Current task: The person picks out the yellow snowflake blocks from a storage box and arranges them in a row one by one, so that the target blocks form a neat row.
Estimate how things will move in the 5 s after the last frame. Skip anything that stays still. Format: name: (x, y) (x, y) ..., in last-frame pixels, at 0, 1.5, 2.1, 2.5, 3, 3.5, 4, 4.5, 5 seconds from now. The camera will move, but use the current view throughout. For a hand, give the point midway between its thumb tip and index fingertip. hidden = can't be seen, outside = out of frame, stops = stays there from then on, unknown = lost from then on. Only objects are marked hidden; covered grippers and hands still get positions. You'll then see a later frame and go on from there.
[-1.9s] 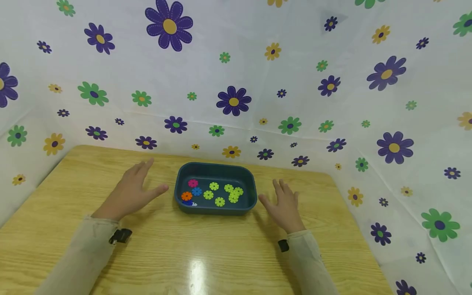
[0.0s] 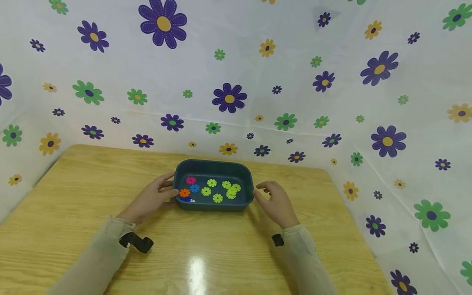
yellow snowflake block: (218, 198) (215, 196) (214, 196) (215, 201) (217, 198) (230, 177) (266, 182) (263, 198) (261, 198)
right hand: (255, 189) (218, 193) (216, 195) (217, 200) (217, 194) (233, 176) (268, 180) (266, 195) (266, 196)

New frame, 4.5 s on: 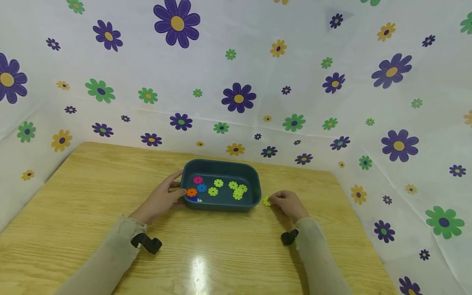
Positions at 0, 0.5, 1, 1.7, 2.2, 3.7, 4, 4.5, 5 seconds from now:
yellow snowflake block: (213, 192) (213, 192) (213, 192) (213, 192) (213, 192) (213, 196) (213, 195) (212, 192) (239, 181)
right hand: (270, 198) (270, 199) (270, 197) (268, 183) (227, 182) (215, 194) (216, 194) (217, 190) (243, 179)

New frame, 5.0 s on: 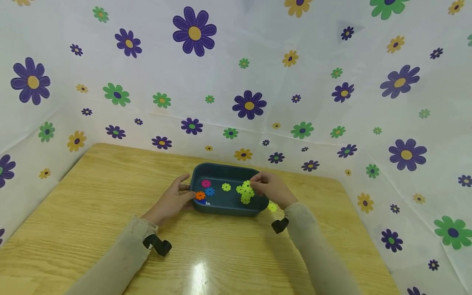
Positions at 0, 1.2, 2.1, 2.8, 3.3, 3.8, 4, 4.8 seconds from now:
yellow snowflake block: (247, 185) (281, 207) stops
right hand: (251, 183) (285, 205) (284, 207) (284, 202) (265, 186) (248, 188) (245, 190) (239, 193)

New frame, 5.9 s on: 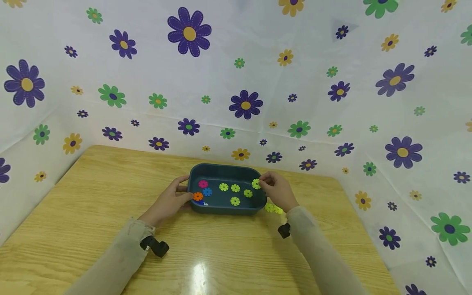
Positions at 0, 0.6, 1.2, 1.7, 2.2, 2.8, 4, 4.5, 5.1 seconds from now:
yellow snowflake block: (257, 184) (290, 207) (286, 210) stops
right hand: (260, 180) (292, 203) (289, 206) (288, 205) (286, 197) (262, 184) (235, 199) (235, 197) (234, 190)

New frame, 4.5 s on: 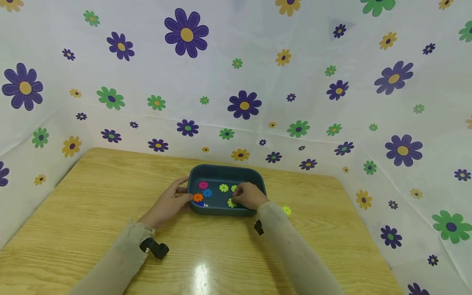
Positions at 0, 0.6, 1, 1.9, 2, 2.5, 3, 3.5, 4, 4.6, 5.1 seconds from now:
yellow snowflake block: (232, 202) (230, 195) (247, 182) (296, 205) (296, 207) (295, 209) stops
right hand: (235, 198) (233, 191) (250, 179) (298, 202) (297, 204) (297, 207) (296, 207) (297, 206) (290, 190) (260, 176) (238, 180)

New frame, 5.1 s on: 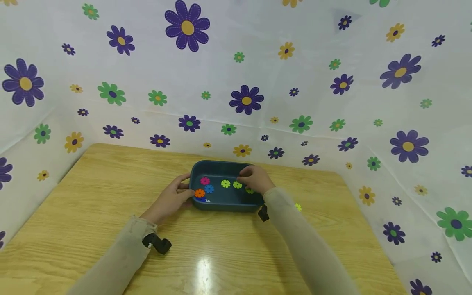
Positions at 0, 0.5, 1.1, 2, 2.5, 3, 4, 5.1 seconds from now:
yellow snowflake block: (237, 184) (237, 185) (230, 191) (232, 188) (248, 183) (277, 185) (306, 206) (304, 206)
right hand: (240, 176) (238, 182) (234, 188) (236, 185) (251, 181) (280, 183) (307, 203) (305, 204)

